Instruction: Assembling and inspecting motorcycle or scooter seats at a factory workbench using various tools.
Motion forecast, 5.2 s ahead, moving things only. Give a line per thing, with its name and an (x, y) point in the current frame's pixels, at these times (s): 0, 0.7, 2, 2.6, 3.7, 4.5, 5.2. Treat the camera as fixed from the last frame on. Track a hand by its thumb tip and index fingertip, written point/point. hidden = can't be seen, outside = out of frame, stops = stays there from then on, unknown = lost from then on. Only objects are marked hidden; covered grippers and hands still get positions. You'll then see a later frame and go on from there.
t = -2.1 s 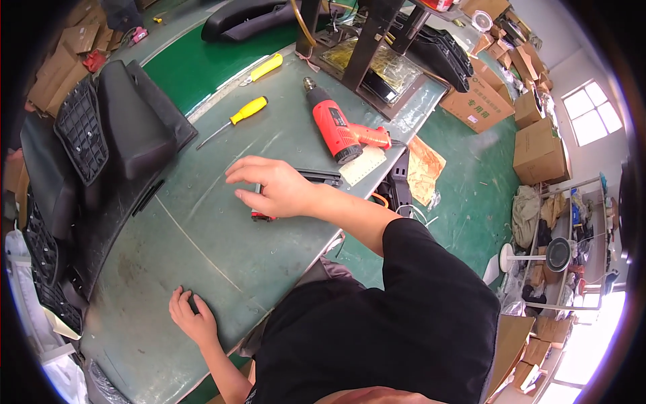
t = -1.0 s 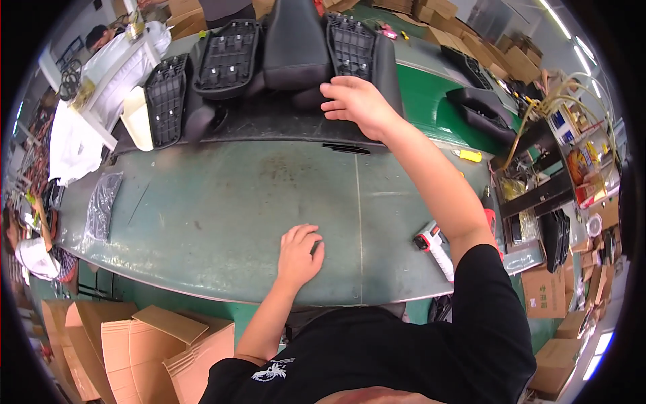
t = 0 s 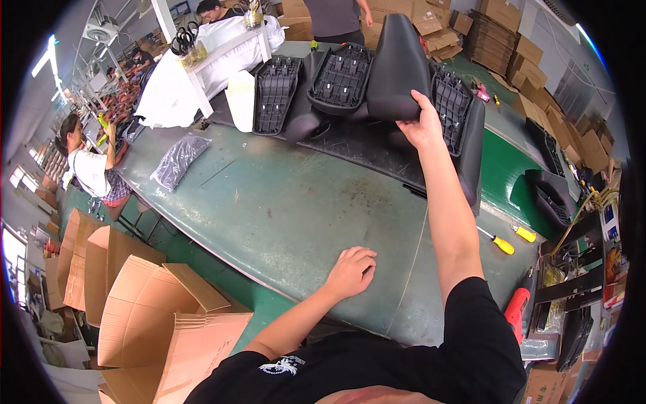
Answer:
black padded motorcycle seat: (400, 69) (352, 277) (388, 273) (377, 275) (371, 301) (402, 311) (384, 320)
left hand: (371, 270)/(370, 267) (296, 258)/(320, 249) (325, 274)/(360, 257) (312, 271)/(347, 270) (291, 289)/(305, 269) (312, 302)/(329, 279) (382, 259)/(398, 266)
right hand: (413, 92)/(409, 95) (395, 350)/(388, 337) (437, 300)/(429, 263) (429, 295)/(398, 279) (452, 315)/(421, 303) (465, 332)/(450, 311) (465, 274)/(442, 266)

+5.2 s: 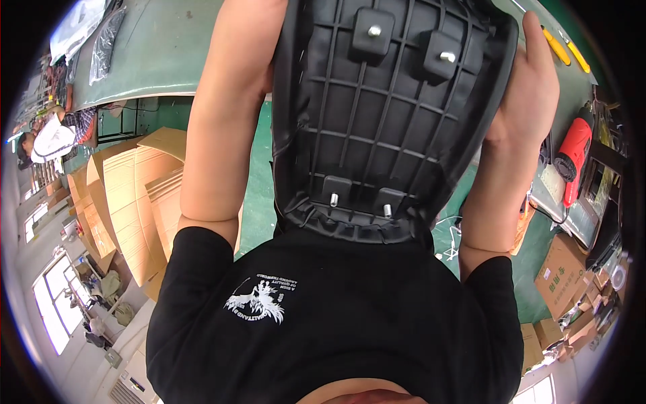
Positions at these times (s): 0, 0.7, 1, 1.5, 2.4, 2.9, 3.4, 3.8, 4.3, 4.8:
black padded motorcycle seat: (384, 96) (412, 105) (395, 95) (387, 69) (375, 21) (390, 16) (399, 7) (403, 9) (371, 20) (380, 5)
yellow-handled screwdriver: (546, 34) (546, 34) (546, 34) (546, 34) (546, 34) (546, 34) (546, 34) (548, 35) (554, 57) (485, 144)
right hand: (522, 27)/(472, 7) outside outside outside (401, 90)/(390, 74) (557, 105)/(548, 87) (556, 79)/(553, 68) (554, 57)/(552, 34) (556, 72)/(562, 65) (488, 180)/(483, 162)

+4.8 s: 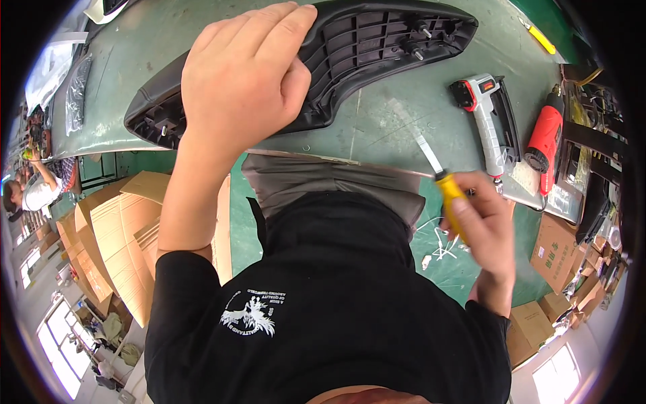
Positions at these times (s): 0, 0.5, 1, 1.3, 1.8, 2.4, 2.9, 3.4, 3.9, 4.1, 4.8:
black padded motorcycle seat: (313, 69) (289, 94) (273, 101) (273, 102) (280, 124) (273, 119) (280, 112) (284, 82) (297, 82) (299, 80) (293, 79)
yellow-handled screwdriver: (441, 176) (375, 179) (373, 172) (376, 176) (376, 168) (370, 167) (380, 164) (384, 159) (376, 174) stops
left hand: (309, 40)/(301, 8) (357, 50)/(333, 7) (349, 61)/(358, 40) (344, 49)/(331, 34) (336, 72)/(312, 60) (328, 74)/(305, 58) (346, 67)/(327, 54) (354, 31)/(343, 25) (361, 23)/(355, 15) (363, 23)/(355, 15) (358, 23)/(351, 16)
right hand: (451, 203)/(446, 185) (393, 213)/(395, 180) (403, 212)/(398, 185) (400, 221)/(399, 193) (408, 214)/(402, 191) (405, 209)/(397, 187) (412, 206)/(402, 187) (411, 206)/(403, 171) (394, 208)/(390, 185) (395, 211)/(394, 185) (391, 215)/(393, 185)

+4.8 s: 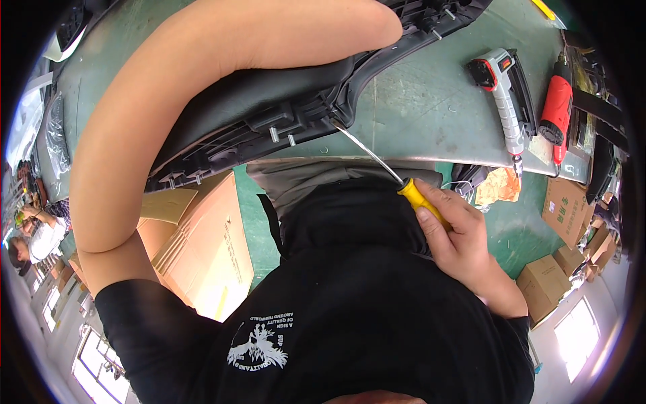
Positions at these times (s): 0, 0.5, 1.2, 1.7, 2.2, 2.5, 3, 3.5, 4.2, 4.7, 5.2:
black padded motorcycle seat: (303, 93) (305, 93) (291, 72) (299, 67) (261, 51) (261, 51) (261, 51) (331, 108) (326, 112) (312, 115) (299, 121)
yellow-handled screwdriver: (405, 186) (408, 168) (393, 177) (385, 188) (406, 175) (376, 190) (429, 136) (433, 174) (425, 169) (430, 166) (437, 159)
left hand: (376, 12)/outside (382, 6)/outside outside (290, 1)/outside (338, 176)/(359, 113) (245, 244)/(247, 223) (157, 12)/outside (381, 72)/(357, 6) (376, 64)/(352, 19) (368, 46)/(356, 28) (356, 41)/(340, 43)
right hand: (420, 213)/(420, 182) (423, 189)/(418, 167) (417, 186)/(394, 181) (394, 217)/(390, 182) (414, 204)/(418, 175) (398, 210)/(392, 183) (447, 188)/(446, 139) (452, 213)/(449, 177) (448, 202)/(437, 175) (460, 198)/(441, 171) (473, 191)/(447, 159)

